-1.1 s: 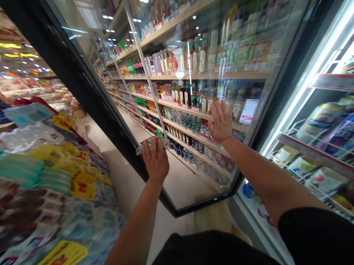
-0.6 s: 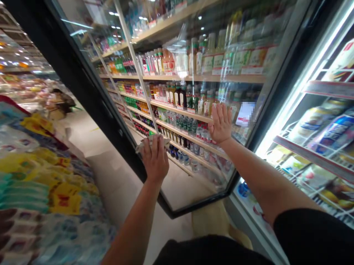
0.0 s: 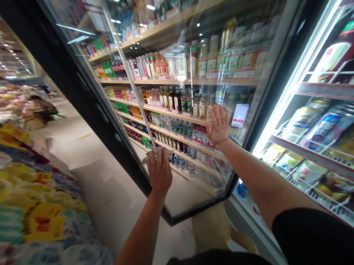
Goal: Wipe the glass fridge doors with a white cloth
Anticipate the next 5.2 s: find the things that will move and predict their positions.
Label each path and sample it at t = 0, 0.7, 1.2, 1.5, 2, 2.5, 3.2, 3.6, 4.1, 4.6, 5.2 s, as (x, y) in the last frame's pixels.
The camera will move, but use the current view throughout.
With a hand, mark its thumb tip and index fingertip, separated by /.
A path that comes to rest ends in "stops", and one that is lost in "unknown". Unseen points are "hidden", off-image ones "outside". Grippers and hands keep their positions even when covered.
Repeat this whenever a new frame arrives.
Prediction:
white cloth: (156, 155) (168, 146) (189, 144) (168, 134) (175, 131) (184, 137) (183, 139) (192, 141) (184, 148) (179, 148) (173, 140)
black-framed glass fridge door: (181, 115) (188, 112) (189, 111) (190, 111) (191, 111) (194, 111) (197, 109) (199, 109) (199, 110) (197, 109) (195, 108)
left hand: (168, 163)/(166, 151) (180, 152)/(175, 140) (198, 152)/(200, 139) (183, 140)/(174, 125) (189, 140)/(184, 125) (196, 144)/(194, 130) (193, 146)/(193, 133) (199, 149)/(204, 137) (192, 154)/(196, 142) (188, 154)/(190, 142) (186, 147)/(183, 134)
right hand: (207, 125)/(208, 109) (211, 122)/(207, 109) (226, 114)/(222, 101) (227, 114)/(224, 100) (226, 115)/(223, 101) (227, 114)/(224, 100) (228, 114)/(230, 99) (229, 114)/(232, 99) (228, 114)/(232, 99) (228, 114)/(233, 99) (226, 115)/(226, 100)

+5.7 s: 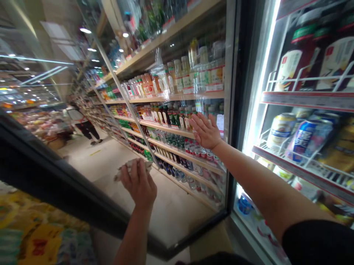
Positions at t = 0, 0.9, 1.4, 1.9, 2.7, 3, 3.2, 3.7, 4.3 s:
white cloth: (133, 169) (122, 167) (133, 165) (136, 165) (162, 150) (156, 152) (162, 160) (188, 152) (206, 120)
left hand: (150, 175)/(142, 163) (142, 173)/(129, 163) (151, 171)/(144, 160) (153, 171)/(147, 160) (173, 166)/(165, 143) (146, 169)/(126, 156) (133, 169)/(118, 156) stops
right hand: (194, 133)/(189, 121) (194, 133)/(188, 121) (195, 133)/(189, 121) (194, 133)/(189, 121) (178, 156)/(166, 147) (158, 166)/(150, 154) (166, 174)/(155, 169) (189, 160)/(179, 154) (200, 133)/(205, 117)

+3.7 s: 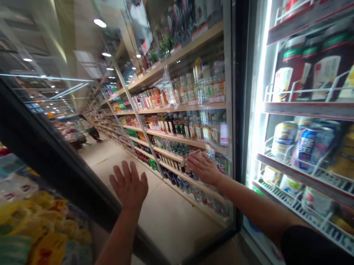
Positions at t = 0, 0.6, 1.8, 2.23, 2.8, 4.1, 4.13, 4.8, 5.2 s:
white cloth: (194, 158) (210, 129) (183, 147) (203, 147) (216, 127) (169, 154) (171, 151) (209, 161) (220, 158)
right hand: (195, 167)/(185, 161) (205, 141)/(209, 125) (178, 157)/(174, 144) (197, 155)/(199, 141) (209, 137)/(217, 121) (168, 169)/(161, 154) (169, 168)/(164, 153) (202, 163)/(208, 149) (215, 158)/(224, 145)

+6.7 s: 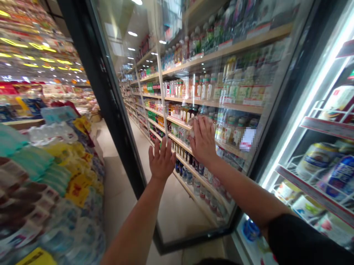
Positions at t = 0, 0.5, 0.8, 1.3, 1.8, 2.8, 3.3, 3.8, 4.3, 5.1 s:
white cloth: (200, 125) (207, 125) (224, 124) (250, 120) (231, 122) (184, 141) (219, 146) (250, 137) (250, 143) (209, 151)
right hand: (190, 139)/(194, 121) (199, 137)/(204, 120) (215, 133)/(222, 117) (245, 124)/(259, 113) (223, 128)/(237, 113) (182, 150)/(176, 137) (214, 152)/(216, 138) (241, 142)/(253, 130) (246, 144)/(255, 136) (204, 157)/(202, 144)

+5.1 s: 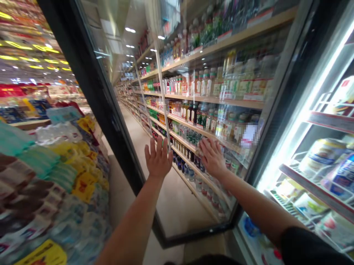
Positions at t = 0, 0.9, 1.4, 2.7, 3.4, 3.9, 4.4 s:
white cloth: (206, 149) (171, 149) (168, 153) (209, 160) (245, 152) (237, 147) (213, 149)
black-framed glass fridge door: (191, 128) (188, 127) (186, 129) (184, 128) (186, 125) (184, 127) (184, 128)
left hand: (172, 152)/(166, 139) (162, 166)/(154, 158) (163, 166)/(154, 157) (163, 165)/(155, 155) (161, 163)/(153, 153) stops
right hand: (202, 154)/(199, 141) (171, 155)/(161, 145) (168, 160)/(157, 151) (203, 163)/(210, 151) (244, 151)/(253, 145) (232, 147)/(243, 138) (206, 156)/(209, 144)

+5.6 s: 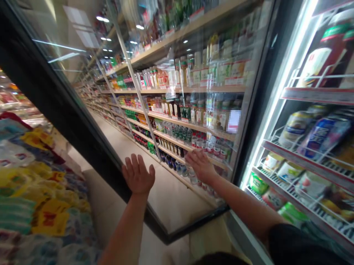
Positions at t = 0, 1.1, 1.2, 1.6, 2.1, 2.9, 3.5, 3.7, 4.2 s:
white cloth: (194, 157) (238, 122) (236, 112) (200, 120) (167, 124) (173, 110) (132, 138) (168, 110) (198, 120)
right hand: (194, 166)/(185, 159) (234, 121)/(242, 110) (231, 116)/(239, 104) (194, 132)/(195, 115) (162, 141)/(155, 125) (168, 126)/(161, 108) (135, 151)/(117, 143) (162, 126)/(154, 109) (191, 132)/(190, 116)

